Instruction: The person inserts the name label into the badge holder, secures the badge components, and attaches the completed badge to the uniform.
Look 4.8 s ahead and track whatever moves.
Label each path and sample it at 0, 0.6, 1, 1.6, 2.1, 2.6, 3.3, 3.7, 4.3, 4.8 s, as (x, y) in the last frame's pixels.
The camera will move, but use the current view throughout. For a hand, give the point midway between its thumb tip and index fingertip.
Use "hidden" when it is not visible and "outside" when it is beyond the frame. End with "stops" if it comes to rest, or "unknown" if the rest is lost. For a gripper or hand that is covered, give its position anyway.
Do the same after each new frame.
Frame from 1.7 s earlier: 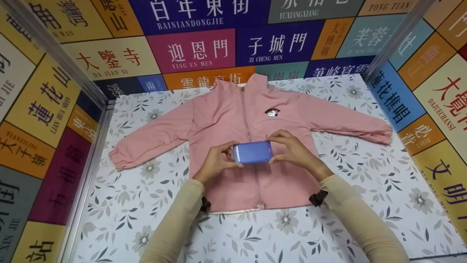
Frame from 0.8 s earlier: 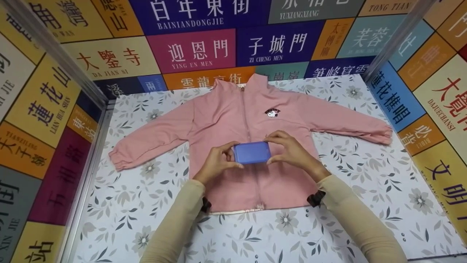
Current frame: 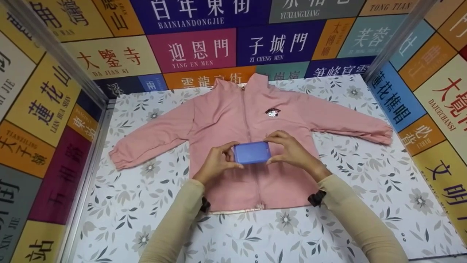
blue badge holder: (252, 153) (252, 151) (252, 150) (252, 148) (252, 148) (252, 149) (251, 147) (252, 146) (252, 145) (249, 143)
right hand: (269, 149) (269, 147) (270, 145) (269, 142) (270, 142) (269, 142) (270, 139) (272, 136) (270, 133) (266, 128)

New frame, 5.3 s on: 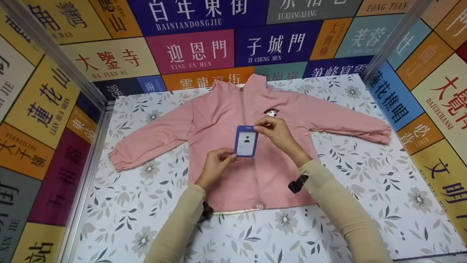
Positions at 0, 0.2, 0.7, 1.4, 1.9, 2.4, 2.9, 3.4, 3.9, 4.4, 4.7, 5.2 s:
metal badge clip with pin: hidden hidden (274, 136) (274, 136) (274, 136) (276, 131) (276, 125) (265, 114) (255, 114) (253, 116) (251, 119) (248, 122)
right hand: (259, 123) (260, 119) (278, 113) (283, 130) (282, 132) (284, 128) (282, 124) (272, 109) (259, 109) (256, 111) (254, 113) (251, 115)

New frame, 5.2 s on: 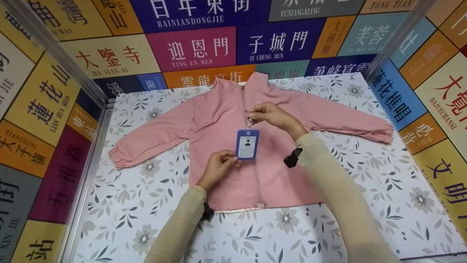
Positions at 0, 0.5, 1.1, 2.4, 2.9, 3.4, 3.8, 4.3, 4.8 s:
blue badge holder: (247, 145) (245, 144) (242, 143) (242, 146) (243, 148) (242, 150) (240, 150) (236, 149) (231, 149)
metal badge clip with pin: (250, 121) (246, 125) (245, 126) (243, 126) (242, 127) (242, 127) (239, 126) (234, 128) (227, 125)
left hand: (243, 154) (244, 143) (248, 133) (248, 128) (247, 128) (247, 128) (245, 129) (240, 130) (228, 127)
right hand: (252, 114) (249, 119) (247, 120) (245, 119) (244, 119) (244, 118) (241, 118) (237, 119) (231, 117)

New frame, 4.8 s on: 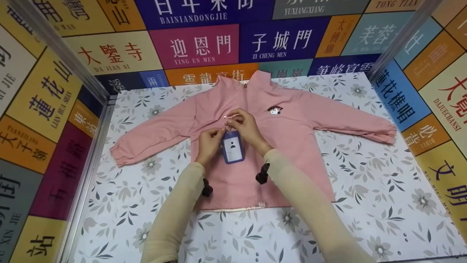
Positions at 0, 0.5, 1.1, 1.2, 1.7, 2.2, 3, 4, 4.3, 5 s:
blue badge holder: (233, 148) (230, 146) (227, 144) (226, 145) (225, 146) (226, 149) stops
metal badge clip with pin: (228, 123) (226, 122) (222, 121) (222, 121) (221, 123) (221, 127) (223, 128) (220, 128) stops
left hand: (230, 126) (221, 123) (215, 118) (215, 118) (217, 119) (215, 118) (217, 117) (218, 112) stops

